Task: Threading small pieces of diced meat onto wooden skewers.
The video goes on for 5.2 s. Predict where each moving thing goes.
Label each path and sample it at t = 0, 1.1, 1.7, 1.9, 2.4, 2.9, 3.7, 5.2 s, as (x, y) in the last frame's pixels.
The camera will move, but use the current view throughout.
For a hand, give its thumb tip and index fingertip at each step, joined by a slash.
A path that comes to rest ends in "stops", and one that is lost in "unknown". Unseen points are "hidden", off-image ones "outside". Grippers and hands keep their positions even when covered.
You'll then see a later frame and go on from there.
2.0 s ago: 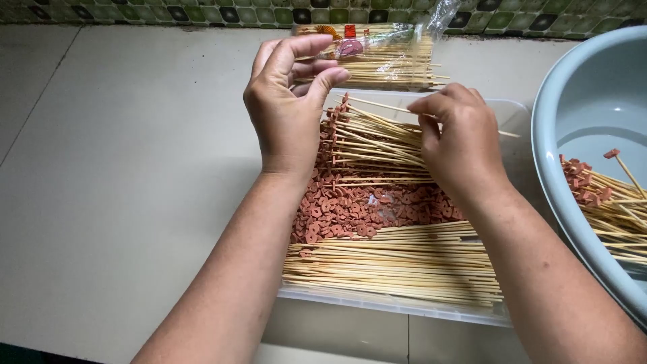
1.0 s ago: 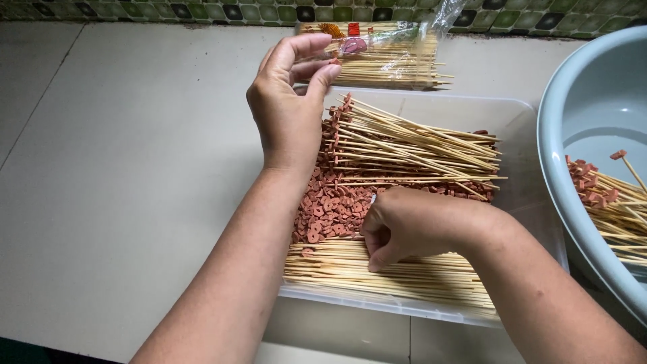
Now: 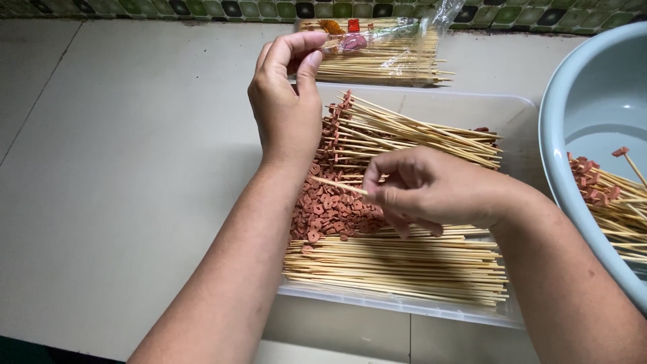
wooden skewer: (396, 199) (406, 125) (407, 126) (407, 127) (407, 127) (407, 127) (429, 113) hidden
left hand: (312, 55)/(321, 41) (346, 74)/(348, 61) (349, 77)/(348, 66) (355, 84)/(356, 72) (358, 79)/(357, 76) (357, 77)/(355, 77) (347, 72)/(344, 65) (356, 69)/(362, 70)
right hand: (366, 196)/(376, 213) (405, 135)/(384, 105) (409, 136)/(386, 111) (410, 138)/(384, 109) (412, 138)/(384, 106) (408, 134)/(386, 106) (424, 113)/(416, 110) (398, 135)/(397, 138)

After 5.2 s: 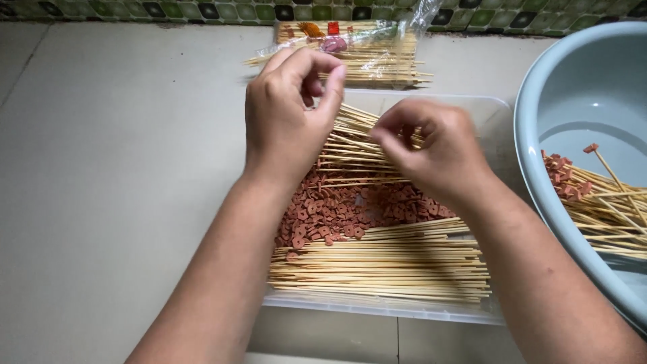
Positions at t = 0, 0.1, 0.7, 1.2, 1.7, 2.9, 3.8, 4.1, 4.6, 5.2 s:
wooden skewer: hidden hidden hidden hidden (399, 257) (384, 133) (387, 133) (390, 130) (387, 131) (413, 113)
left hand: (333, 72)/(338, 73) (347, 105)/(347, 114) (316, 200)/(307, 195) (319, 199)/(319, 199) (320, 173)/(322, 176) (310, 88)/(315, 75) (316, 95)/(317, 73) (319, 89)/(317, 81) (323, 97)/(320, 81) (323, 96)/(320, 85)
right hand: (377, 137)/(376, 139) (356, 193)/(350, 192) (375, 280)/(386, 272) (377, 280)/(386, 271) (363, 242)/(372, 247) (375, 134)/(356, 116) (378, 132)/(363, 115) (381, 127)/(363, 110) (376, 128)/(358, 112) (399, 111)/(396, 110)

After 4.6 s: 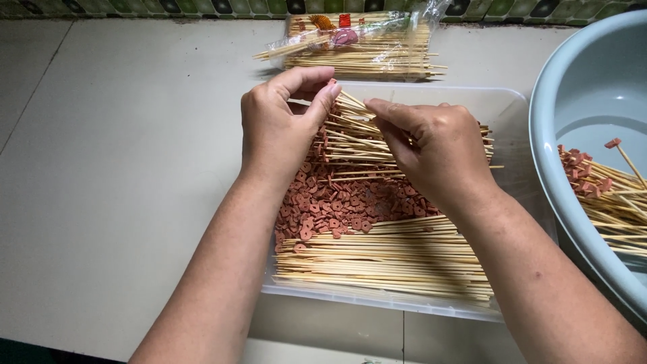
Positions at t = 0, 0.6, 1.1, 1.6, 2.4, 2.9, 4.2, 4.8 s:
wooden skewer: (398, 126) (426, 108) (416, 112) (414, 118) hidden hidden hidden hidden
left hand: (332, 91)/(330, 76) (333, 91)/(329, 79) (333, 97)/(332, 88) (331, 101)/(330, 94) (335, 94)/(326, 77) (310, 196)/(308, 203) (309, 203)/(313, 202) (303, 192)/(311, 192)
right hand: (386, 124)/(369, 107) (411, 106)/(408, 105) (411, 113)/(405, 114) (412, 119)/(406, 119) (350, 251)/(355, 248) (367, 279)/(380, 268) (367, 277)/(387, 269) (368, 278)/(388, 269)

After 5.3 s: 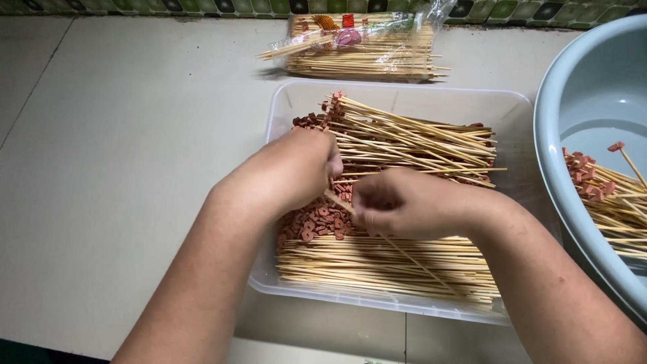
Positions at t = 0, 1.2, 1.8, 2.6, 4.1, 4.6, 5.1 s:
wooden skewer: (392, 244) (400, 135) (403, 136) (415, 107) (414, 123) stops
small diced meat piece: hidden (330, 85) (343, 93) (323, 81) (336, 96) stops
left hand: (324, 171)/(329, 178) (323, 89)/(326, 90) (334, 99)/(339, 90) (318, 87)/(317, 77) (329, 220)/(322, 206) (325, 220)/(330, 214) (322, 224)/(332, 215)
right hand: (364, 219)/(362, 227) (385, 133)/(375, 125) (391, 132)/(379, 125) (420, 110)/(411, 109) (377, 288)/(382, 277) (394, 285)/(389, 283) (388, 281)/(391, 278)

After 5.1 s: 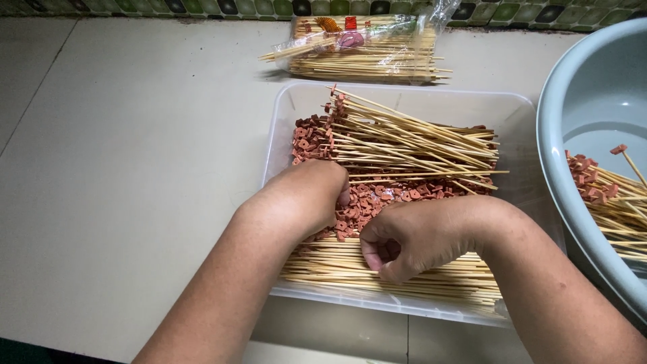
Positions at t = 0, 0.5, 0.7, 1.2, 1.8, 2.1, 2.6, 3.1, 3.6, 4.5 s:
wooden skewer: (396, 273) (396, 273) (396, 273) (390, 201) (405, 141) (405, 139) (403, 141) (408, 137) stops
small diced meat piece: hidden hidden hidden hidden (316, 85) (325, 94) (326, 92) (332, 88) (336, 86) hidden
left hand: (323, 223)/(333, 215) (313, 225)/(335, 205) (322, 231)/(327, 202) (317, 109)/(328, 101) (308, 83)/(305, 68) (318, 89)/(315, 73) (319, 89)/(314, 73) (328, 88)/(322, 76) (333, 92)/(330, 81) (363, 100)/(362, 86)
right hand: (390, 281)/(393, 278) (389, 279)/(390, 277) (388, 279)/(388, 277) (366, 198)/(362, 212) (385, 147)/(356, 114) (387, 146)/(358, 112) (386, 148)/(355, 115) (392, 146)/(363, 116) (393, 147)/(361, 115) (391, 149)/(362, 109)

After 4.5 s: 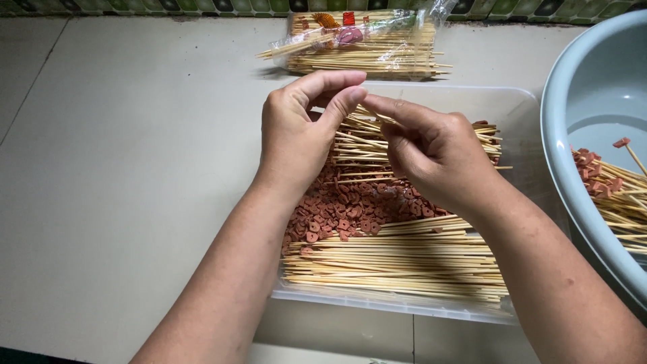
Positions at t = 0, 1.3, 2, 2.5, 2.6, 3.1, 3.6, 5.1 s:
wooden skewer: (412, 129) (415, 106) (418, 104) stops
small diced meat piece: hidden (320, 74) (329, 87) stops
left hand: (362, 95)/(361, 81) (331, 78)/(324, 61) (331, 94)/(333, 72) (335, 93)/(339, 90) (334, 93)/(338, 90) (390, 166)/(387, 185) (369, 211)/(373, 204) (378, 129)/(376, 123)
right hand: (390, 144)/(361, 104) (413, 111)/(405, 106) (429, 121)/(416, 117) (357, 184)/(367, 198) (351, 225)/(369, 228) (374, 263)/(382, 255) (369, 276)/(391, 271) (360, 209)/(351, 214)

